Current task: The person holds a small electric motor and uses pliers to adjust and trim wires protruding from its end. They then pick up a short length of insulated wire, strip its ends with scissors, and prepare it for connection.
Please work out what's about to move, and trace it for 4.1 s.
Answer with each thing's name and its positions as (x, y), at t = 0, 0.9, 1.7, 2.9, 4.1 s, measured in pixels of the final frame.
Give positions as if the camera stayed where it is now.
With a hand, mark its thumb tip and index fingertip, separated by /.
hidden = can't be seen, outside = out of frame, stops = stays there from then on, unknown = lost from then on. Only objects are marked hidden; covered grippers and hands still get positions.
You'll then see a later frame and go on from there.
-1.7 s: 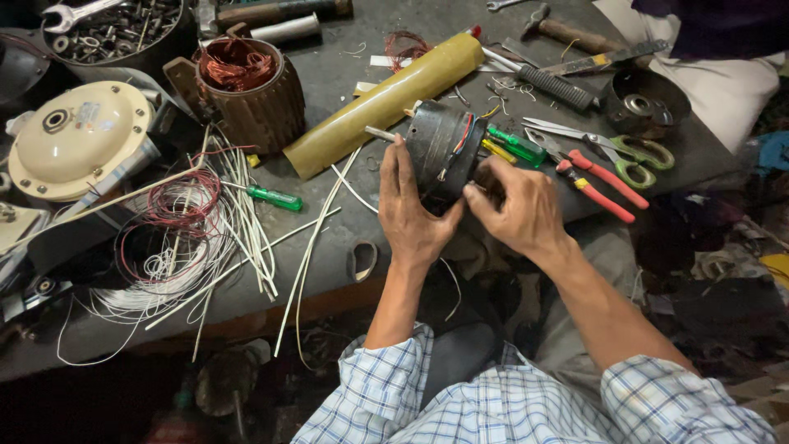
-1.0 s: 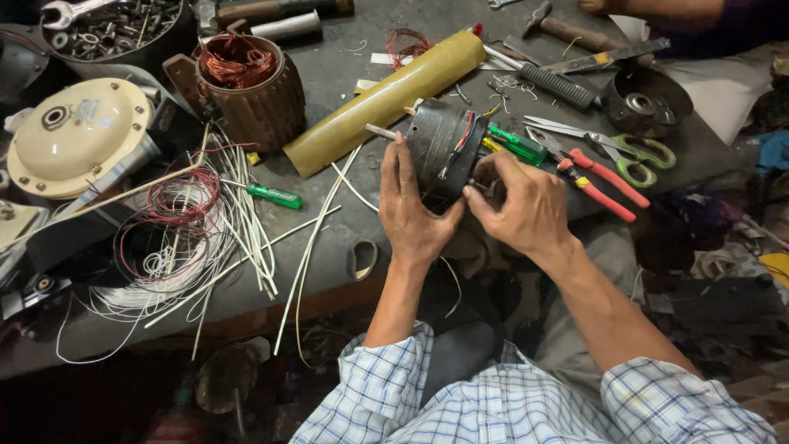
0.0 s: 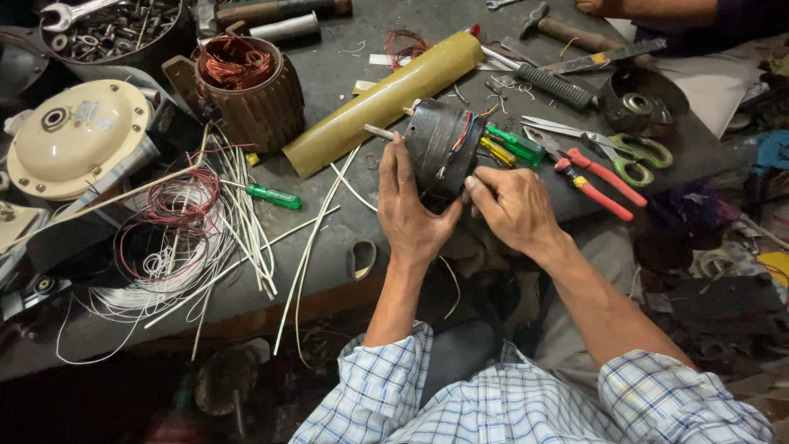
red-handled pliers: (578, 166) (565, 162) (541, 221) stops
right hand: (468, 183)/(475, 191) (554, 176)/(575, 146) (571, 256)/(563, 216) (571, 253)/(554, 222) (569, 258)/(556, 230)

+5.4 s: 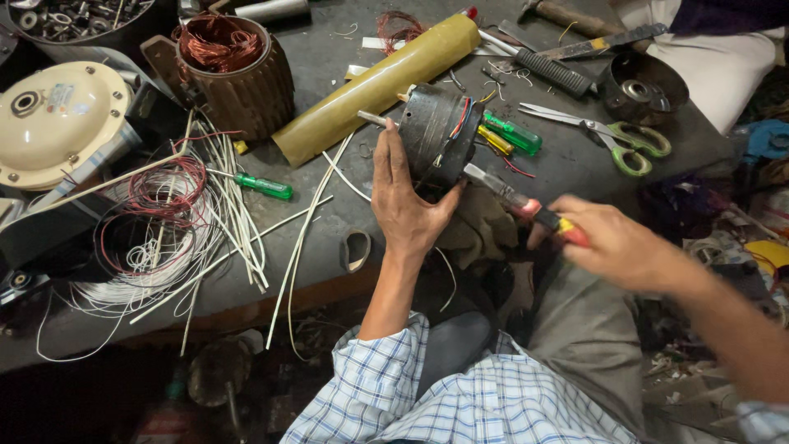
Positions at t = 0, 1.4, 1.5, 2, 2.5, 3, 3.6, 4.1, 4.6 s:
right hand: (568, 251)/(542, 229) (582, 258)/(548, 264) (567, 263)/(536, 235) (560, 239)/(551, 200) (552, 258)/(526, 219) (574, 254)/(549, 239) (563, 239)/(552, 197) (556, 252)/(526, 218) (559, 250)/(524, 221)

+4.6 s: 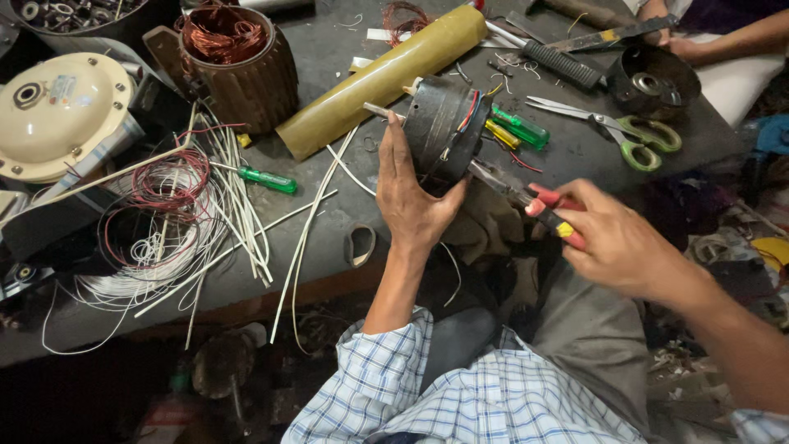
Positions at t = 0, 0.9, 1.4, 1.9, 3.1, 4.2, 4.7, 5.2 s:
red-handled pliers: (535, 200) (539, 203) (538, 187) (537, 193) (540, 187) (527, 202) (553, 203) (522, 183)
right hand: (565, 247)/(530, 217) (573, 255)/(537, 218) (573, 207)/(555, 176) (571, 244)/(555, 205) (569, 211)/(556, 190) (560, 254)/(536, 236) (579, 250)/(553, 205) (554, 229)/(539, 193)

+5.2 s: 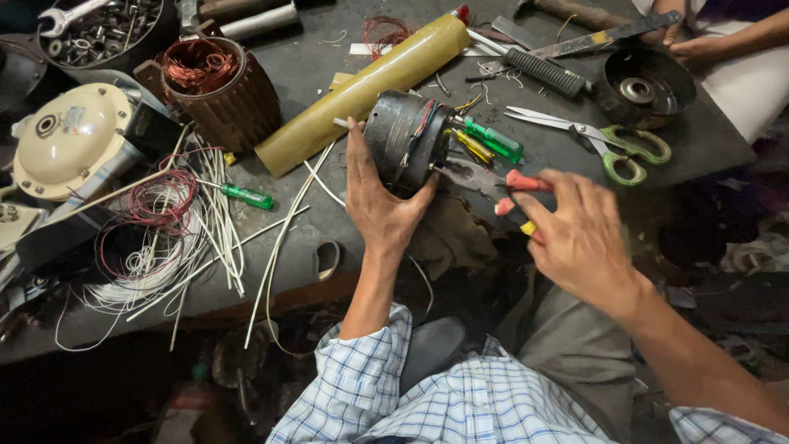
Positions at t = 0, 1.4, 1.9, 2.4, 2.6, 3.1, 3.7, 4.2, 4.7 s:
small dark grey electric motor: (406, 139) (409, 151) (410, 162) (409, 157) (409, 156) stops
red-handled pliers: (505, 189) (503, 177) (531, 126) stops
dark ring-shaped band: (327, 259) (327, 259) (327, 259) (327, 259) (327, 259) (327, 259) (339, 262) (509, 144) (510, 113)
black cable with coloured leads: (414, 142) (410, 157) (422, 178) (423, 188) (423, 190) (421, 185) stops
left hand: (435, 174)/(345, 119) (430, 191)/(336, 130) (439, 212)/(352, 164) (352, 174)/(328, 115) (343, 158)/(326, 117) (335, 163)/(312, 117) (335, 158)/(309, 115) (340, 156)/(322, 117) (326, 149)/(313, 126)
right hand: (540, 237)/(522, 200) (513, 176)/(488, 169) (447, 203)/(460, 132) (427, 197)/(453, 125) (429, 196)/(453, 125) (428, 185)/(455, 115) (341, 286)/(344, 267) (506, 172)/(518, 157) (509, 132)/(512, 112)

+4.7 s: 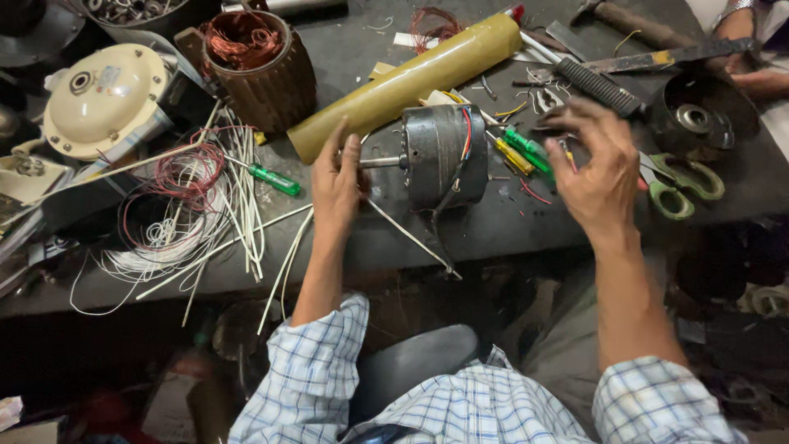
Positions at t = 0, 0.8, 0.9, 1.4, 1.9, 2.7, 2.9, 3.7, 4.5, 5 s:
small dark grey electric motor: (444, 155) (435, 155) (437, 153) (453, 148) (441, 146) (438, 125) (441, 135) stops
black cable with coloured leads: (451, 190) (462, 206) (499, 182) (659, 75) (623, 73) (571, 71) stops
white capacitor with yellow wires: (439, 99) hidden hidden hidden hidden hidden hidden hidden hidden (462, 110)
left hand: (357, 143)/(346, 117) (355, 148)/(331, 120) (352, 146)/(328, 117) (360, 139)/(353, 111) (363, 139)/(361, 115) (366, 124)/(364, 103) (374, 146)/(345, 123) (421, 200)/(382, 163) (458, 245)/(434, 200) (446, 248)/(427, 206)
right hand: (552, 148)/(558, 127) (465, 266)/(470, 227) (530, 242)/(531, 212) (720, 82)/(749, 33) unknown

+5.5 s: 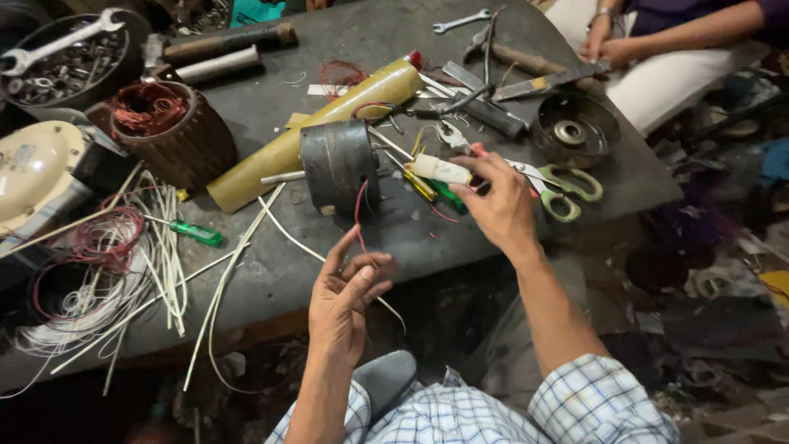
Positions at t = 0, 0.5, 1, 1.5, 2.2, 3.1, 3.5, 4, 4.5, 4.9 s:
white capacitor with yellow wires: (440, 170) (500, 171) (523, 210) (496, 226) (412, 267) (452, 331) (437, 343) (411, 379) (408, 378) (437, 376)
left hand: (371, 272)/(357, 232) (371, 288)/(331, 243) (466, 251)/(442, 194) (397, 233)/(387, 189) (410, 239)/(393, 187) (457, 302)/(388, 217) (447, 298)/(417, 226) (436, 307)/(399, 233) (430, 311)/(392, 236) (454, 349)/(462, 334)
right hand: (453, 186)/(458, 158) (524, 197)/(509, 179) (549, 236)/(521, 225) (525, 247)/(493, 238) (443, 276)/(430, 246) (465, 261)/(468, 239) (474, 280)/(471, 254) (553, 197)/(561, 189) (458, 319)/(457, 298) (478, 350)/(475, 334)

